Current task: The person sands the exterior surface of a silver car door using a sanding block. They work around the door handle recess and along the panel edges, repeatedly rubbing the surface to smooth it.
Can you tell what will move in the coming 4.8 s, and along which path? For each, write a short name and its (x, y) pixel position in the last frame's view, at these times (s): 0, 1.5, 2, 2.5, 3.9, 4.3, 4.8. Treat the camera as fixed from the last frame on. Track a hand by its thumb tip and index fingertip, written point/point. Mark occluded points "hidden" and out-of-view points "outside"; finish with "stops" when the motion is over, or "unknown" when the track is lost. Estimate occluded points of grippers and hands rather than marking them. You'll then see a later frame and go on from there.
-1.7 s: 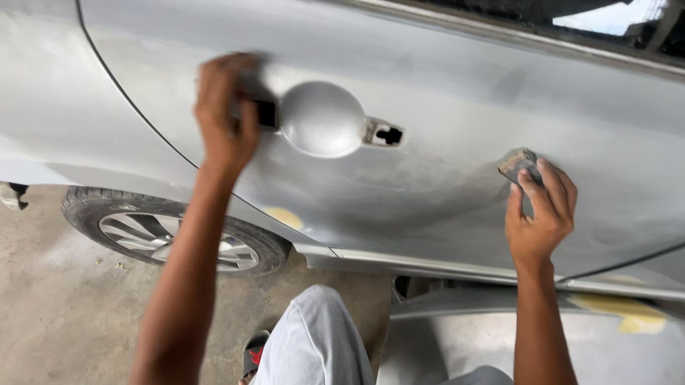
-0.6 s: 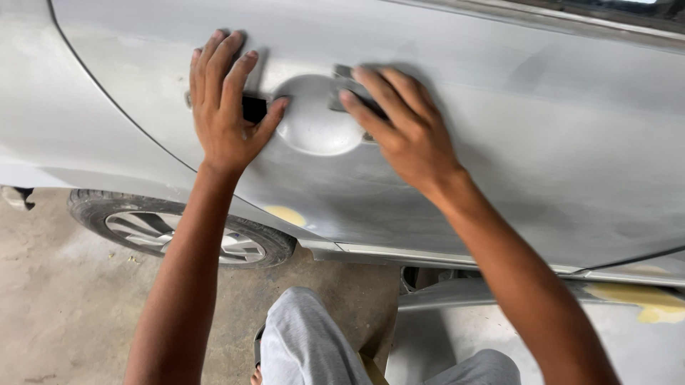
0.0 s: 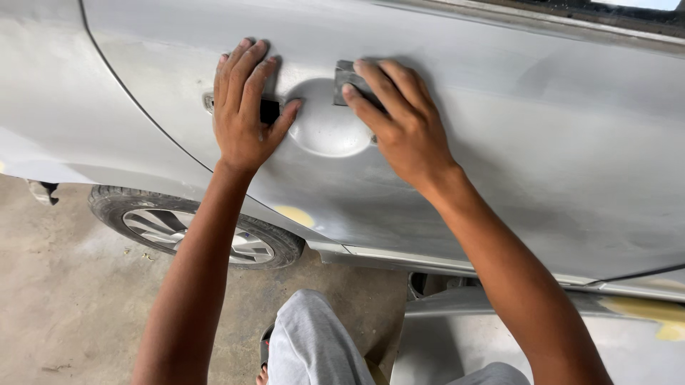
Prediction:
gray sandpaper-wrapped sanding block: (358, 84) (268, 69) (467, 107) (510, 123) (490, 141) (385, 93) (592, 180)
left hand: (303, 98)/(273, 59) (243, 104)/(219, 49) (272, 121)/(241, 63) (268, 114)/(238, 56) (252, 91)/(249, 57) (249, 94)/(251, 64) (251, 96)/(258, 71)
right hand: (385, 115)/(370, 107) (316, 96)/(289, 82) (470, 112)/(454, 106) (509, 129)/(492, 121) (503, 152)/(484, 146) (407, 115)/(389, 109) (587, 176)/(568, 176)

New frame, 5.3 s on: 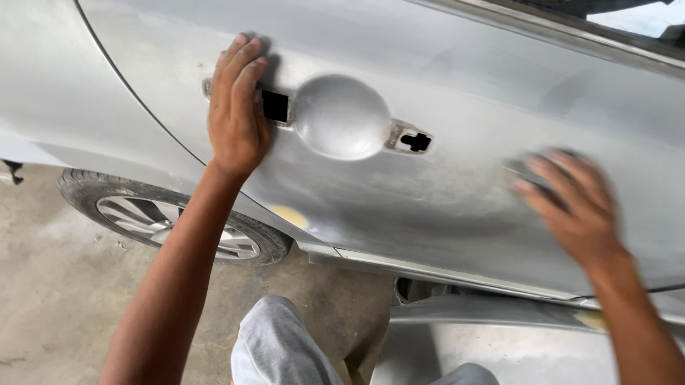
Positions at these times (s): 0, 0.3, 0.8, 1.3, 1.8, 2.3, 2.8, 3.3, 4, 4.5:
gray sandpaper-wrapped sanding block: (535, 180) (472, 142) (581, 200) (520, 171) (370, 111) (563, 196) (563, 183) (350, 102) (415, 99) (438, 113)
left hand: (252, 84)/(261, 60) (257, 86)/(267, 65) (262, 89)/(273, 66) (258, 87)/(265, 64) (251, 85)/(255, 63) (244, 95)/(250, 74) (309, 106)/(281, 58) (294, 91)/(278, 52) (290, 90)/(289, 59) (291, 93)/(290, 64)
right hand: (526, 187)/(518, 180) (493, 155)/(476, 154) (577, 206)/(557, 200) (529, 188)/(512, 182) (409, 136)/(389, 132) (551, 208)/(545, 201) (560, 192)/(558, 187) (366, 126)/(361, 121) (413, 130)/(423, 124) (424, 130)/(438, 125)

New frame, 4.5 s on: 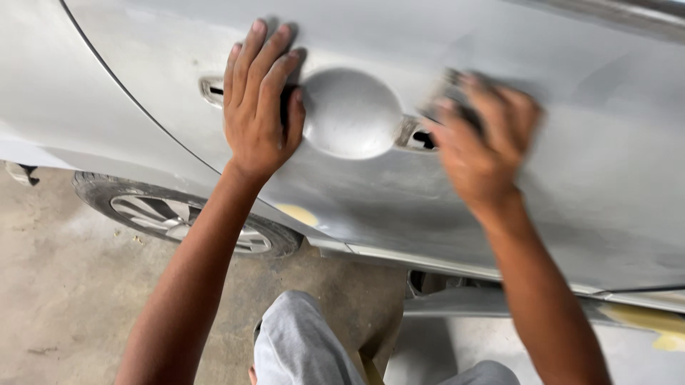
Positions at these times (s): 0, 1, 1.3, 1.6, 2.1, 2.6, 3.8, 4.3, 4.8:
gray sandpaper-wrapped sanding block: (454, 102) (595, 170) (431, 97) (497, 130) (335, 97) hidden (632, 187) (629, 177) outside
left hand: (293, 86)/(291, 54) (323, 90)/(299, 53) (317, 88)/(304, 57) (304, 89)/(296, 62) (287, 90)/(285, 73) (276, 97)/(275, 76) unknown
right hand: (438, 121)/(453, 114) (564, 175)/(578, 168) (419, 120)/(433, 112) (486, 152)/(493, 142) (363, 123)/(358, 106) outside (612, 196)/(636, 193) (607, 190)/(643, 192) outside

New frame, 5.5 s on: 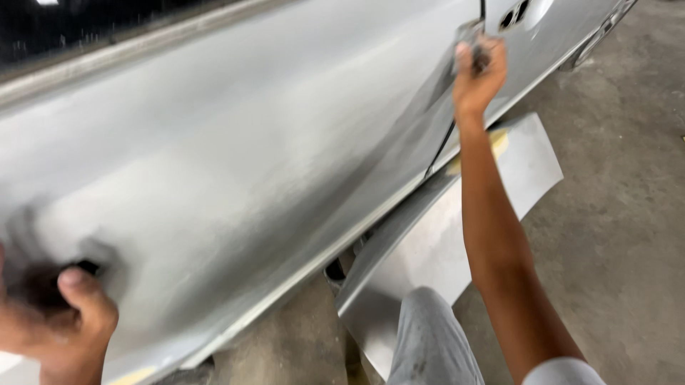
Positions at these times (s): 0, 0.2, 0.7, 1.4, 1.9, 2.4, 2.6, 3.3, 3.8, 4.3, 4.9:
gray sandpaper-wrapped sanding block: (473, 47) (404, 64) (474, 28) (280, 135) (266, 140) (277, 147) (321, 115) (317, 127) (412, 57) (441, 44) (260, 150)
left hand: (72, 279)/(18, 260) (79, 268)/(9, 252) (69, 261)/(7, 244) (70, 248)/(28, 221) (81, 239)/(50, 215) (87, 234)/(64, 206) (88, 234)/(63, 207) (80, 238)/(56, 212) (69, 251)/(34, 228) (58, 258)/(20, 239) (49, 271)/(10, 247)
right hand: (455, 41)/(464, 41) (388, 77)/(403, 67) (456, 24)/(470, 18) (282, 141)/(292, 116) (252, 160)/(270, 145) (259, 162)/(276, 122) (301, 117)/(311, 94) (308, 141)/(321, 109) (390, 60)/(413, 42) (415, 45)/(438, 25) (255, 174)/(260, 143)

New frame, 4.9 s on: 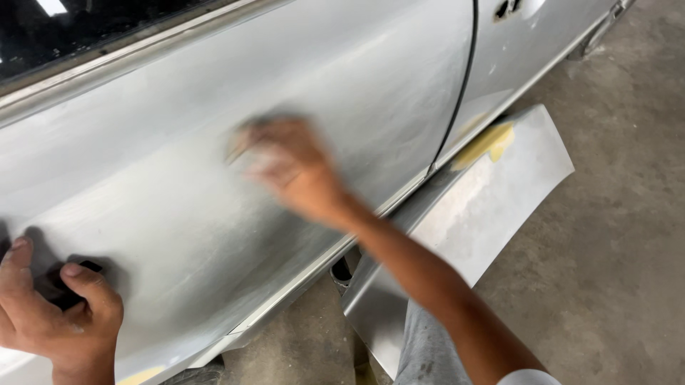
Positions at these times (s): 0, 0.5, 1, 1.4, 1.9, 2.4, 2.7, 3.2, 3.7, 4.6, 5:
gray sandpaper-wrapped sanding block: (257, 150) (370, 68) (436, 42) (234, 203) (384, 267) (381, 279) (376, 283) (382, 291) (377, 293) (385, 291) (382, 272)
left hand: (62, 270)/(26, 248) (63, 259)/(29, 237) (63, 268)/(23, 252) (68, 252)/(37, 225) (365, 274)/(361, 246) (370, 297)/(365, 267) (370, 297)/(362, 270) (377, 313)/(367, 280) (366, 301)/(365, 276) (361, 288)/(380, 292) (370, 290)/(383, 277)
right hand: (254, 174)/(255, 143) (353, 78)/(376, 50) (411, 46)/(434, 27) (235, 216)/(237, 186) (406, 278)/(389, 236) (406, 279)/(391, 245) (389, 291)/(387, 248) (392, 298)/(389, 249) (396, 307)/(391, 274) (384, 312)/(367, 279) (388, 283)/(375, 256)

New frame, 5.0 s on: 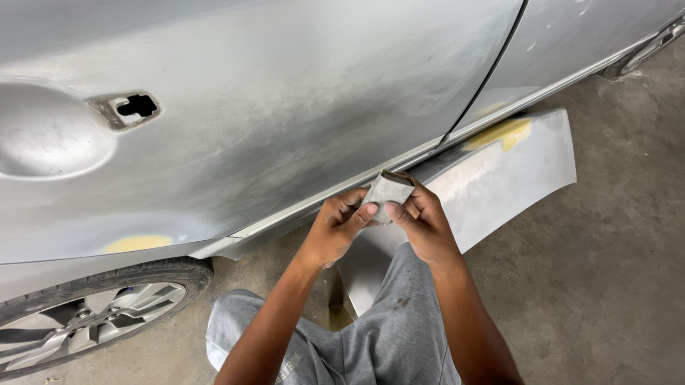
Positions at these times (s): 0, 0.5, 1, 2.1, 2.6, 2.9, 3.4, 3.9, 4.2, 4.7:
gray sandpaper-wrapped sanding block: (387, 197) (395, 182) (400, 168) (374, 36) outside (345, 56) outside outside (386, 18) outside
left hand: (374, 208)/(387, 203) (379, 205)/(377, 179) (364, 192)/(374, 170) (273, 20)/(277, 4) (278, 17)/outside (268, 18)/outside (267, 20)/outside (260, 19)/outside stops
right hand: (391, 206)/(384, 184) (399, 193)/(423, 156) (400, 176)/(429, 148) (378, 44)/(385, 13) outside (364, 59)/(355, 37) (466, 11)/outside outside (388, 41)/(390, 8) outside

